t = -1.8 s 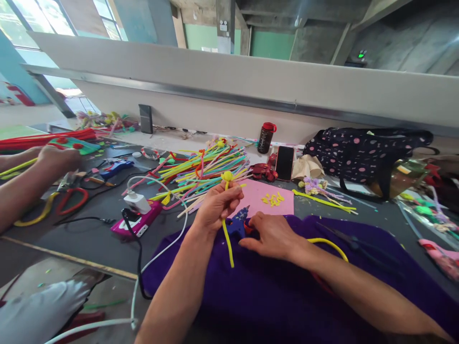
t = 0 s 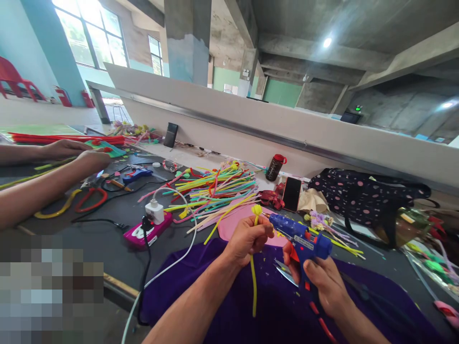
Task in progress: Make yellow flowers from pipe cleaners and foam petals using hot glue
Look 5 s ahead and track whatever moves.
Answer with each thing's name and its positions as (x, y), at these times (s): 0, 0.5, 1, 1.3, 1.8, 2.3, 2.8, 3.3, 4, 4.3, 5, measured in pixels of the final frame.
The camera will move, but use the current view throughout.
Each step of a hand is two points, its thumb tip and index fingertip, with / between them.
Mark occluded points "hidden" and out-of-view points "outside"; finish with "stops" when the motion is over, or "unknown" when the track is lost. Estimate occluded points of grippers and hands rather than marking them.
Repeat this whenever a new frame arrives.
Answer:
yellow pipe cleaner flower: (257, 212) (257, 213) (257, 212) (258, 213) (259, 213) (258, 213) (247, 205) (264, 221) (274, 231) (284, 246) (288, 258)
blue hot glue gun: (304, 245) (302, 244) (300, 244) (300, 245) (302, 245) (300, 244) (304, 237) (289, 238) (271, 240) (264, 241) (264, 241)
small yellow foam petal: hidden hidden hidden hidden hidden hidden hidden (281, 240) (288, 243) (291, 243) (291, 257)
left hand: (271, 228)/(268, 232) (271, 233)/(269, 234) (273, 232)/(269, 235) (272, 232)/(269, 235) (276, 231)/(271, 235) (274, 232)/(270, 235) (263, 220)/(259, 223) (276, 240)/(272, 244) (285, 248)/(285, 256) (287, 262)/(295, 280) (289, 279)/(298, 297)
right hand: (305, 260)/(284, 253) (298, 259)/(285, 260) (294, 260)/(283, 262) (296, 259)/(284, 264) (297, 259)/(286, 265) (297, 259)/(286, 263) (293, 254)/(293, 245) (277, 248)/(277, 242) (293, 244)/(292, 246) (298, 244)/(296, 244) (296, 256)/(296, 261)

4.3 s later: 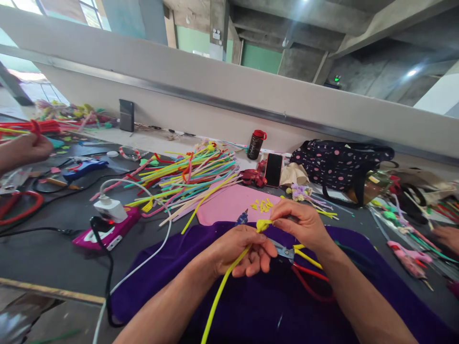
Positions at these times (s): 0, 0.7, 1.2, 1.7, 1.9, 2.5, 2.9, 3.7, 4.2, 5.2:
yellow pipe cleaner flower: (261, 226) (266, 237) (265, 237) (265, 238) (265, 238) (266, 237) (263, 229) (264, 229) (264, 230) (265, 224)
small yellow foam petal: (268, 223) (269, 236) hidden hidden hidden hidden hidden hidden hidden hidden
left hand: (266, 241)/(274, 257) (268, 256)/(277, 271) (270, 256)/(276, 272) (269, 255)/(275, 273) (269, 256)/(276, 274) (269, 254)/(276, 272) (267, 248)/(274, 262) (266, 239)/(275, 264) (269, 244)/(275, 260) (259, 229)/(260, 231)
right hand: (275, 222)/(273, 223) (274, 235)/(273, 239) (270, 237)/(269, 241) (270, 236)/(270, 241) (270, 236)/(270, 240) (272, 233)/(271, 235) (276, 216)/(268, 216) (272, 221)/(257, 226) (264, 228)/(256, 224) (272, 213)/(266, 214)

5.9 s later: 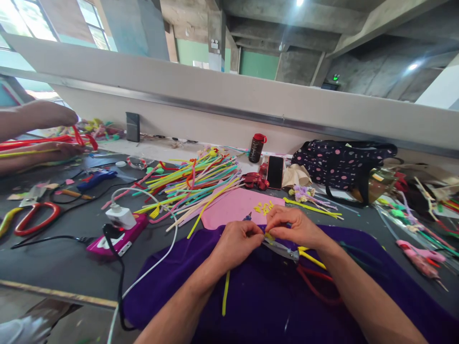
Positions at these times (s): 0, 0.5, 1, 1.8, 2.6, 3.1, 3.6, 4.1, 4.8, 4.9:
yellow pipe cleaner flower: (269, 235) (269, 237) (270, 235) (269, 237) (269, 238) (269, 231) (267, 220) stops
left hand: (260, 237)/(265, 242) (260, 239)/(264, 244) (261, 239)/(264, 243) (261, 239)/(262, 245) (261, 238)/(264, 244) (262, 232)/(262, 239) (264, 227)/(261, 224) (259, 224)/(264, 221) stops
right hand: (270, 233)/(268, 236) (268, 229)/(271, 236) (274, 226)/(269, 227) (269, 229)/(272, 235) (273, 232)/(271, 237) (277, 216)/(265, 215) (267, 228)/(265, 218) (264, 225)/(262, 218) (263, 233)/(260, 211) (265, 235)/(261, 209)

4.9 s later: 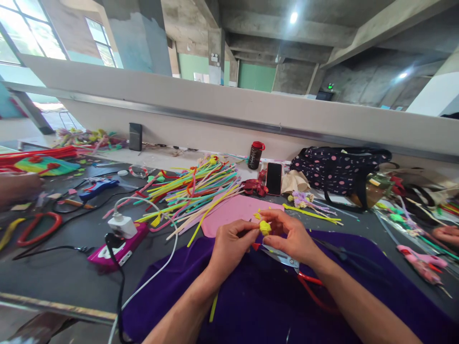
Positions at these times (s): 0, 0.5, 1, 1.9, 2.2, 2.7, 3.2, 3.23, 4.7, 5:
yellow pipe cleaner flower: (265, 227) (265, 226) (266, 230) (269, 228) (270, 231) (264, 226) (268, 224) (268, 224) (274, 229) (274, 228)
left hand: (259, 231)/(263, 230) (258, 231)/(261, 229) (258, 233)/(263, 233) (262, 234)/(258, 218) (263, 234)/(266, 245) (262, 233)/(260, 238) (261, 235)/(263, 235) (262, 235)/(263, 235) (271, 236)/(267, 244) (271, 235)/(270, 234)
right hand: (264, 242)/(260, 216) (264, 237)/(262, 225) (262, 240)/(260, 219) (268, 234)/(265, 224) (271, 238)/(266, 220) (268, 241)/(264, 213) (268, 234)/(267, 214) (268, 234)/(267, 214) (276, 238)/(267, 221) (274, 233)/(266, 216)

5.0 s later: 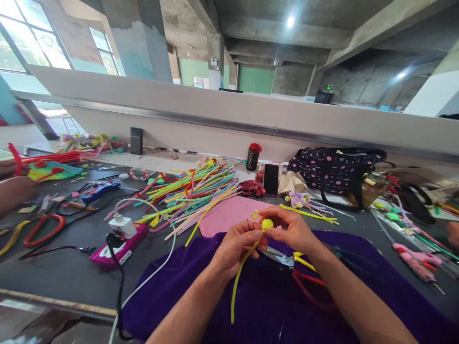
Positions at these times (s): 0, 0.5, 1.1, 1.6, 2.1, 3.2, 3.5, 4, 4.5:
left hand: (264, 234)/(263, 233) (260, 231)/(260, 228) (256, 231)/(260, 228) (255, 232)/(260, 228) (255, 229)/(258, 227) (257, 232)/(253, 215) (262, 232)/(268, 242) (266, 237)/(266, 244) (264, 233)/(260, 239)

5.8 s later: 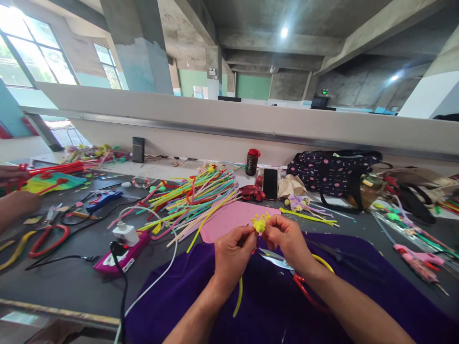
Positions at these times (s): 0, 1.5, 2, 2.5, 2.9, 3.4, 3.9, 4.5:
yellow pipe cleaner flower: (260, 226) (257, 224) (253, 222) (249, 221) (245, 219) (254, 219) (255, 221) (250, 225)
left hand: (256, 235)/(258, 235) (256, 230)/(255, 236) (253, 228)/(254, 234) (247, 228)/(250, 230) (248, 227)/(249, 229) (255, 231)/(259, 233) (253, 228)/(257, 239) (253, 233)/(254, 237)
right hand: (264, 228)/(266, 234) (259, 232)/(263, 237) (261, 229)/(263, 236) (263, 227)/(263, 239) (252, 238)/(248, 244) (254, 238)/(255, 246) (259, 240)/(260, 246) (253, 242)/(255, 251)

